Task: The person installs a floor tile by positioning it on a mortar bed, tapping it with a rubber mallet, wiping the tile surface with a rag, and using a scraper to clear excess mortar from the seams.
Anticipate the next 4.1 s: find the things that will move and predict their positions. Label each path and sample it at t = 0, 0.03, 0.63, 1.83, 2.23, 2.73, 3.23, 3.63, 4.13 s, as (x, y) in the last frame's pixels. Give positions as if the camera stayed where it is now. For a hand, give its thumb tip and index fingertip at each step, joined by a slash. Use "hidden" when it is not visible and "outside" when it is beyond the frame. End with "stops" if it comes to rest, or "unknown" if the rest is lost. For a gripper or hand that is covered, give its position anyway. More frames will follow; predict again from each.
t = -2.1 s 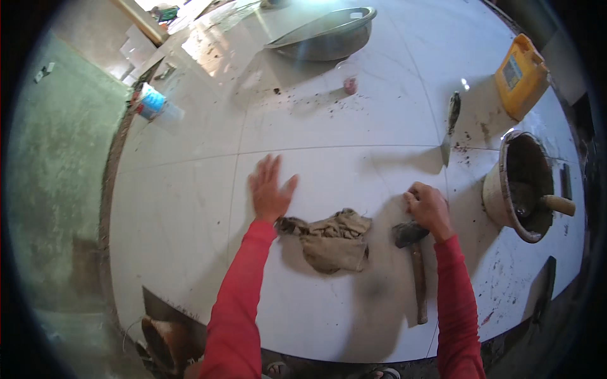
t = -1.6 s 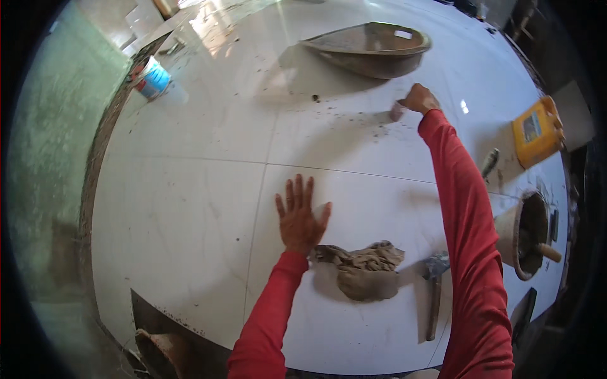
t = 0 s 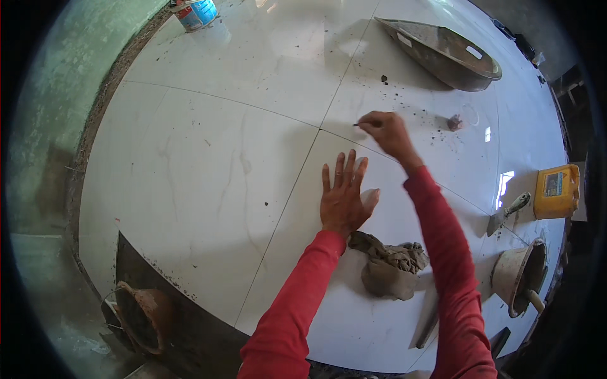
small red tile wedge: (357, 124) (350, 126) (328, 131) (340, 132) stops
left hand: (377, 191)/(365, 157) (378, 191)/(366, 157) (379, 192)/(365, 157) (367, 188)/(363, 156) (370, 187)/(368, 157) (368, 185)/(365, 156) (365, 185)/(363, 156) unknown
right hand: (374, 119)/(374, 116) (356, 126)/(355, 124) (337, 131)/(341, 131) (448, 120)/(455, 117) (470, 106)/(476, 105) (493, 241)/(491, 242) (485, 239)/(485, 242) stops

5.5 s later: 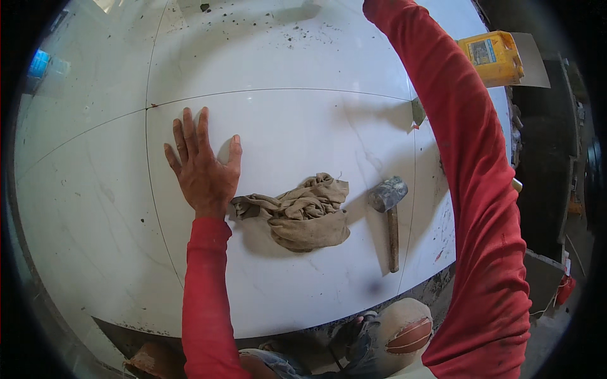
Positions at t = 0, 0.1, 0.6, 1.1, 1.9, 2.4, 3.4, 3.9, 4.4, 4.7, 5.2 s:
scraper with green handle: (417, 111) (417, 111) (417, 111) (417, 111) (417, 111) (417, 111) (436, 94) (438, 98) (435, 94) (444, 96) (516, 117)
right hand: outside outside outside outside (411, 96)/(411, 96) (411, 99)/(409, 100) (412, 91)/(421, 99) (414, 89)/(420, 99) (415, 85)/(424, 96) (416, 86)/(424, 94) (479, 100)/(478, 98)

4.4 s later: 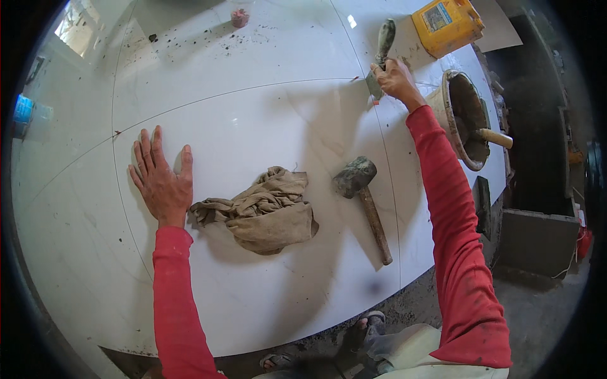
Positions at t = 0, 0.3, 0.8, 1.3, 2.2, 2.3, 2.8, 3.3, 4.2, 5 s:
rubber mallet with wooden handle: (366, 199) (366, 199) (366, 199) (366, 199) (366, 199) (366, 199) (366, 199) (367, 174) (365, 154) (366, 138)
scraper with green handle: (380, 60) (388, 58) (459, 40) (415, 221) (406, 219) (406, 219) (422, 220) stops
right hand: (369, 64)/(384, 73) (371, 64)/(382, 71) (433, 52)/(433, 53) (416, 231)/(412, 233) (411, 227)/(410, 229) (412, 226)/(411, 227) (409, 221)/(418, 211) (364, 206)/(374, 180) (359, 179)/(368, 153) (359, 167)/(371, 138)

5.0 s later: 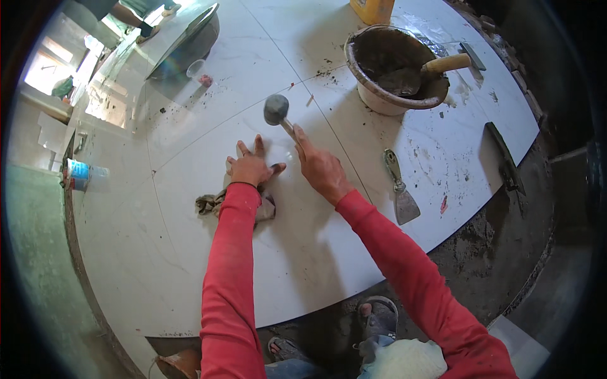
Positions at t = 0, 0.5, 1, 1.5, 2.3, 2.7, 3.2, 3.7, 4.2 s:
rubber mallet with wooden handle: (288, 128) (291, 127) (313, 142) (313, 147) (332, 160) (315, 189) (324, 196) (310, 208) (275, 213)
brown rag: (223, 205) (223, 205) (241, 197) (238, 211) stops
left hand: (285, 166)/(254, 136) (292, 163)/(259, 135) (299, 165)/(269, 147) (306, 235)/(278, 219) (265, 264)/(234, 258) (242, 271)/(210, 278) (230, 281)/(203, 297) (225, 295)/(206, 314) (220, 294)/(201, 311)
right hand: (299, 152)/(299, 126) (305, 149)/(303, 126) (322, 165)/(325, 152) (332, 168)/(333, 155) (344, 204)/(350, 200) (342, 218)/(350, 214) (348, 224)/(357, 221) (332, 232)/(344, 228) (302, 246)/(312, 240)

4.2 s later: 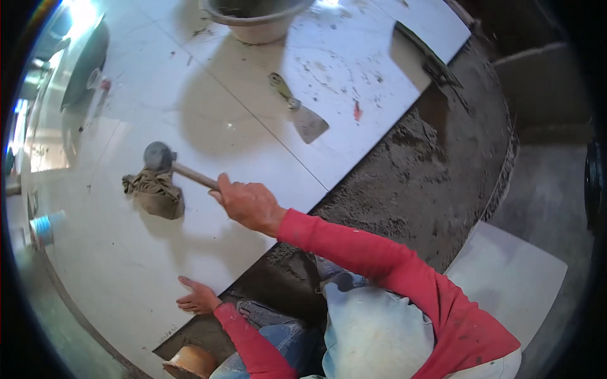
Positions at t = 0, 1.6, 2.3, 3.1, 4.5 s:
rubber mallet with wooden handle: (185, 171) (165, 103) (423, 132) (393, 250) (395, 260)
left hand: (183, 274)/(176, 299) (184, 237)/(162, 237) (214, 213)/(185, 209) (312, 208)/(323, 184) (305, 202)/(322, 180)
right hand: (219, 194)/(230, 186) (196, 139)/(176, 118) (433, 141)/(420, 106) (426, 254)/(417, 255) (424, 265)/(419, 262)

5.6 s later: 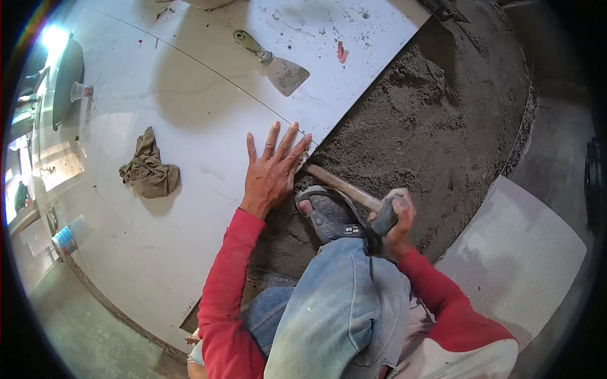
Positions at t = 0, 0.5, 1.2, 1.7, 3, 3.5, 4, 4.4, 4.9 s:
rubber mallet with wooden handle: (363, 199) (371, 198) (443, 161) (320, 145) (296, 149) (225, 115) (196, 100) (205, 102) (194, 87)
right hand: (393, 210)/(394, 203) (405, 203)/(397, 203) (436, 165)/(444, 146) (325, 155)/(329, 146) (300, 165)/(305, 158) (239, 129)/(229, 108) (212, 115)/(208, 97) (226, 120)/(209, 98) (212, 100)/(201, 87)

